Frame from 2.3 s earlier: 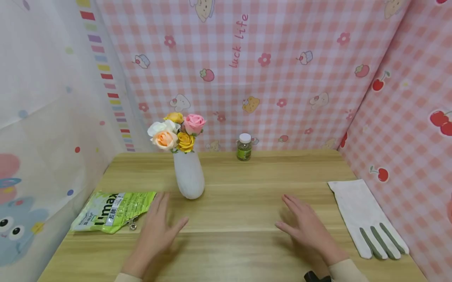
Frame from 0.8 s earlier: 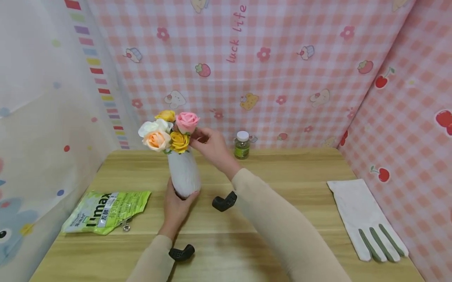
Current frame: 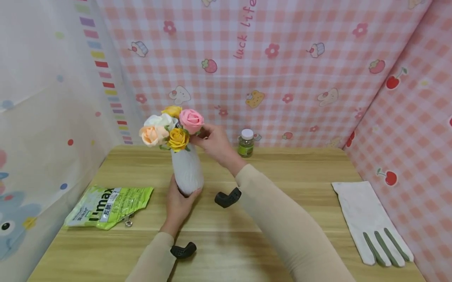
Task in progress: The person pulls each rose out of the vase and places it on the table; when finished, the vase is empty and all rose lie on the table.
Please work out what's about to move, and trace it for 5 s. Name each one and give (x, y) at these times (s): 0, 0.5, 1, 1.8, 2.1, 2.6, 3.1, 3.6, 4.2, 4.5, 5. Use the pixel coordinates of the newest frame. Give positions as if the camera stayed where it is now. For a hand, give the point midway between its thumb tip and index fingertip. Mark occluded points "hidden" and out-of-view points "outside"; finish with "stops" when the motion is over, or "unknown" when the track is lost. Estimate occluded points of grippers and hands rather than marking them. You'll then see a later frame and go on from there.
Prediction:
pink rose: (191, 121) (200, 102) (213, 104) (277, 104) (341, 122) (314, 153) (309, 168) stops
right hand: (190, 133) (192, 121) (198, 118) (251, 114) (304, 129) (310, 168) (306, 181) (306, 181) (292, 163) (252, 155) (186, 154)

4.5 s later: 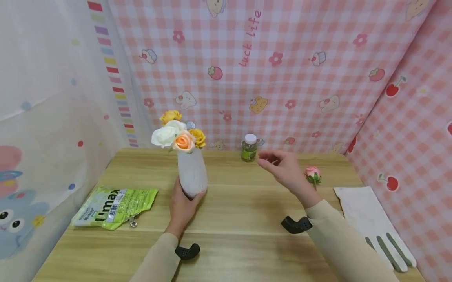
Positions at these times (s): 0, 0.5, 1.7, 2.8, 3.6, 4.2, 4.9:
peach rose: (184, 142) (184, 142) (182, 143) (207, 131) (299, 140) (303, 152) (297, 168)
right hand: (255, 158) (192, 157) (187, 146) (200, 139) (270, 135) (293, 167) (295, 182)

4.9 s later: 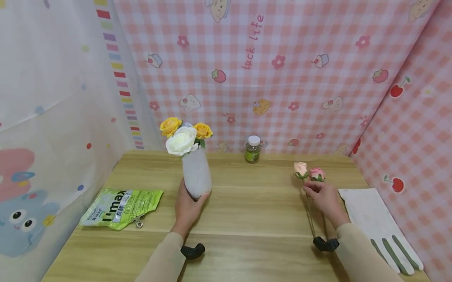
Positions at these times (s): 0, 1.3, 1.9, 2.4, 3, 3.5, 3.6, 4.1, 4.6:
yellow rose: (203, 131) (203, 131) (203, 131) (203, 131) (203, 133) (201, 119) (202, 124) (204, 129) (220, 118)
right hand: (299, 183) (299, 180) (234, 154) (202, 143) (196, 141) (195, 131) (194, 132) (197, 142) (208, 129)

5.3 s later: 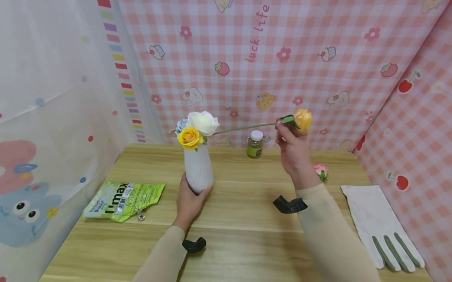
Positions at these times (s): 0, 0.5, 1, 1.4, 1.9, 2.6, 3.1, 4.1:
yellow rose: (302, 121) (317, 141) (297, 153) (288, 157) (289, 162) (290, 168) stops
right hand: (276, 123) (298, 151) (288, 165) (286, 170) (285, 174) (285, 180) (284, 181) (286, 175)

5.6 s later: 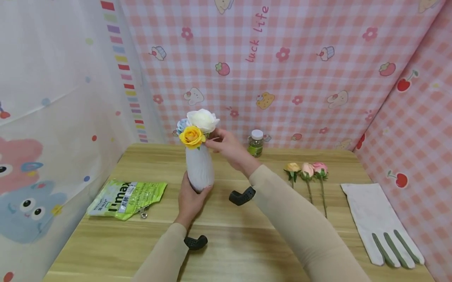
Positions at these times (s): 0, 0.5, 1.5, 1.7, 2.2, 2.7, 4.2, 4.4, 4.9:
white rose: (203, 121) (202, 127) (215, 115) (213, 118) (225, 118) (236, 118) (273, 102) (290, 105) (326, 123)
right hand: (203, 139) (197, 140) (205, 129) (204, 132) (210, 127) (215, 128) (244, 109) (258, 108) (292, 128)

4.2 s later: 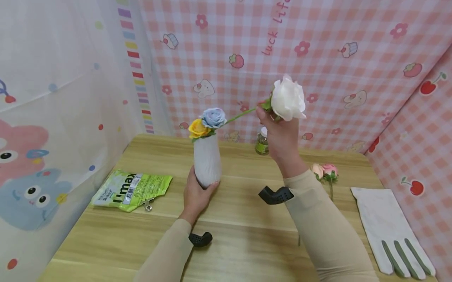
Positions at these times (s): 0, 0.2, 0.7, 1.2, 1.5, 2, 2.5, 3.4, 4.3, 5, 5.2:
white rose: (288, 99) (306, 103) (343, 124) (328, 133) (307, 136) (285, 143) (281, 150) (291, 158) (293, 158) (288, 159) (282, 159)
right hand: (260, 106) (275, 106) (308, 127) (305, 146) (295, 149) (280, 160) (280, 165) (288, 172) (287, 171) (288, 171) (292, 165)

